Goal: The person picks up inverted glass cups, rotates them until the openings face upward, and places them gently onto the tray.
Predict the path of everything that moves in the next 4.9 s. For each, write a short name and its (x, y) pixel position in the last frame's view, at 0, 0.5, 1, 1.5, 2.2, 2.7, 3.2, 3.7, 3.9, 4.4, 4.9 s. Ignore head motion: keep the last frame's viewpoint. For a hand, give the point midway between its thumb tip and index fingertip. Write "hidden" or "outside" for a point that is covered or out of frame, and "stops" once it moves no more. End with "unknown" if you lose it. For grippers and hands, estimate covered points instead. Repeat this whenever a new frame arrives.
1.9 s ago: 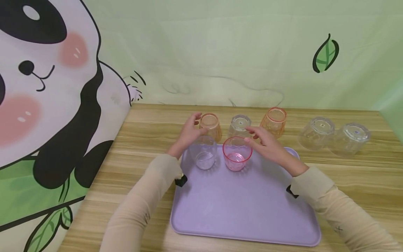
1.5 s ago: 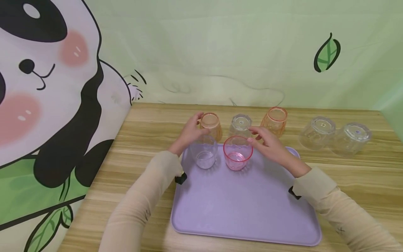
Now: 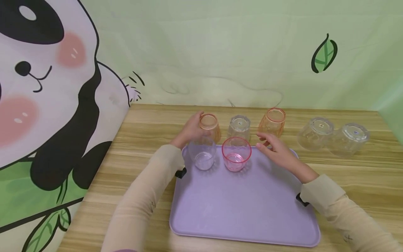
pink-orange tinted glass cup: (209, 128) (209, 128) (209, 128) (209, 128) (207, 124) (206, 120) (209, 117) (214, 115) (215, 115) (222, 116) (228, 120)
left hand: (205, 122) (207, 123) (208, 124) (208, 125) (204, 119) (203, 115) (204, 111) (208, 110) (209, 110) (214, 112) (217, 115)
right hand: (250, 139) (251, 140) (253, 141) (254, 142) (254, 141) (254, 140) (255, 137) (256, 134) (256, 133) (258, 131) (258, 130)

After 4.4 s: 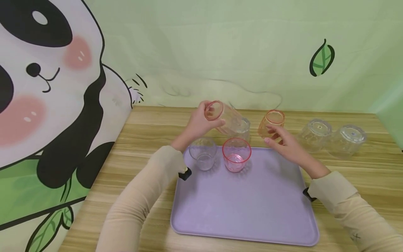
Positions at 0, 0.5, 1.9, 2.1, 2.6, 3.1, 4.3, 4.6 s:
pink-orange tinted glass cup: (224, 118) (229, 121) (243, 129) (244, 129) (247, 130) (250, 132) (272, 132) (272, 134)
left hand: (215, 113) (219, 116) (226, 123) (228, 124) (229, 125) (231, 127) (225, 127) (223, 127)
right hand: (258, 132) (258, 131) (253, 131) (252, 131) (250, 129) (252, 128) (269, 126) (268, 128)

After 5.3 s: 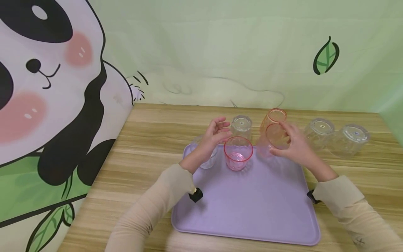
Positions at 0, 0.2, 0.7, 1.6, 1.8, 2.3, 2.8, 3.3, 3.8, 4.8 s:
pink-orange tinted glass cup: (273, 141) (272, 144) (271, 150) stops
left hand: (224, 125) (223, 126) (224, 126) (227, 120) (228, 120) (228, 119) (232, 118) (235, 119) (236, 120) (238, 123)
right hand: (266, 135) (265, 138) (263, 144) (262, 147) (261, 147) (260, 147) (263, 145) (265, 141) (266, 140) (268, 139)

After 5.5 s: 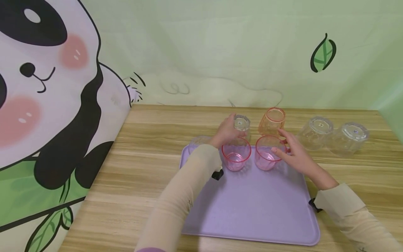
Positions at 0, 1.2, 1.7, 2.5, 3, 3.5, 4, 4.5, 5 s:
clear faceted glass cup: (240, 129) (238, 127) (237, 126) (236, 126) (234, 123) (233, 121) (232, 119) (231, 117) (231, 115)
left hand: (236, 123) (234, 121) (233, 120) (232, 120) (231, 116) (230, 114) (229, 111) (228, 109) (227, 107)

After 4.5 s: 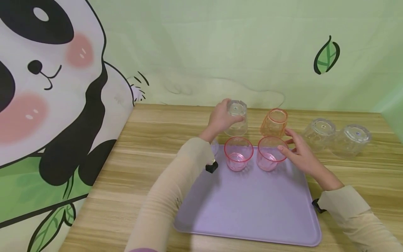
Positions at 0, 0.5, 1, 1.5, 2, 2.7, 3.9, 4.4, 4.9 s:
clear faceted glass cup: (236, 118) (236, 116) (237, 116) (241, 117) (249, 120) (256, 124) (263, 126) (267, 125) (271, 125)
left hand: (232, 110) (232, 108) (234, 107) (238, 109) (244, 112) (250, 114) (254, 115) stops
right hand: (273, 136) (273, 135) (274, 134) (274, 133) (272, 129) (270, 128) (267, 129) (268, 131) (272, 128)

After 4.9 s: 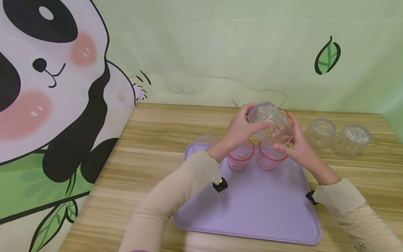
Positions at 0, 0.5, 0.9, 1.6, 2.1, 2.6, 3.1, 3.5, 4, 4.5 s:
clear faceted glass cup: (272, 124) (274, 124) (274, 123) (275, 125) (275, 130) (268, 141) (270, 152) (273, 158) (279, 170) (282, 177)
left hand: (257, 114) (256, 115) (255, 115) (252, 118) (250, 122) (244, 123) (242, 124) (242, 123) (240, 123) (237, 123)
right hand: (273, 127) (275, 127) (273, 126) (272, 128) (274, 130) (268, 138) (268, 146) (272, 152) (275, 163) (274, 170)

